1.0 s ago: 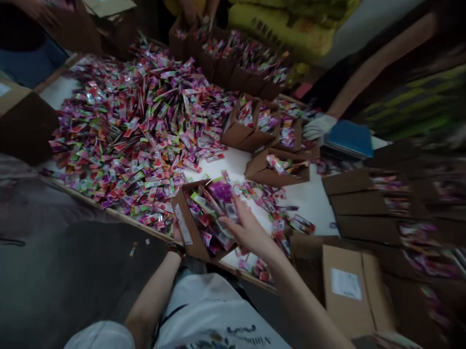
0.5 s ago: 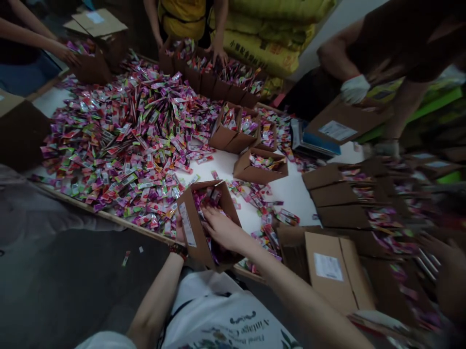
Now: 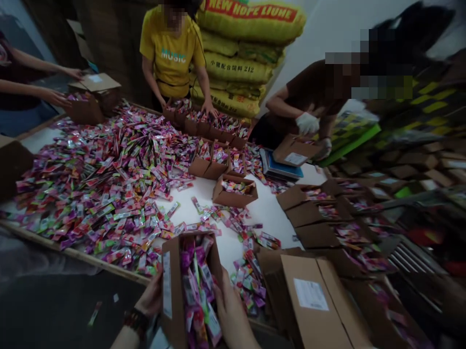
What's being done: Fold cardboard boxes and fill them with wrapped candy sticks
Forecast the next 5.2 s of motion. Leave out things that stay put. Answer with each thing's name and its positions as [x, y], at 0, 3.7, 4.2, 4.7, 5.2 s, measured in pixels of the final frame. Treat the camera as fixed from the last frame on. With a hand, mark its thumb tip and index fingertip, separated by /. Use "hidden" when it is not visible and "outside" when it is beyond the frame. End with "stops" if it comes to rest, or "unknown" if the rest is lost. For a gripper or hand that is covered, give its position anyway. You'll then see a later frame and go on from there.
open cardboard box of candy: [191, 289] [262, 166] stops
folding cardboard box with label: [318, 301] [318, 297] [342, 299] [237, 278] [204, 272]
left hand: [169, 260]/[180, 263] [300, 303]/[284, 271] [308, 296]/[301, 271] [203, 248]/[195, 247] [169, 257]/[167, 249]
right hand: [215, 282]/[213, 260] [318, 292]/[345, 298] unknown

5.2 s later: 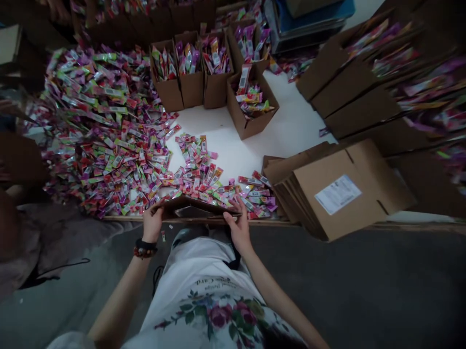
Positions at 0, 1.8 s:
folding cardboard box with label: [195, 208] [143, 215]
left hand: [162, 207]/[163, 201] [129, 228]/[119, 221]
right hand: [227, 213]/[237, 196] [177, 166]/[183, 148]

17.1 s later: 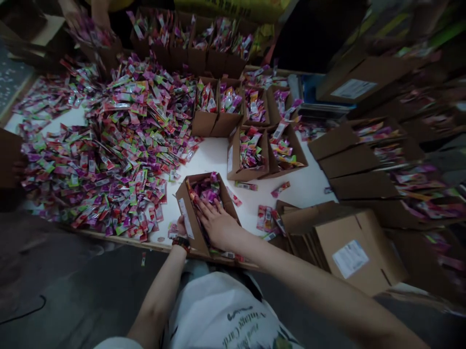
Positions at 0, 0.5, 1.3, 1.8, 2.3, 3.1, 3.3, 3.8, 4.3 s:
folding cardboard box with label: hidden [206, 192] [224, 149] stops
folding cardboard box with label: [358, 254] [358, 254] [358, 254] [355, 255] [372, 271] [216, 235] [221, 233] [221, 232] [213, 231]
right hand: [208, 229]/[193, 211] [219, 196]/[216, 174] [305, 202]/[301, 190] [383, 238]/[385, 239] [393, 280]/[396, 269] [226, 238]/[240, 218] [225, 236]/[238, 219] [230, 231]/[233, 211] [221, 247]/[216, 228]

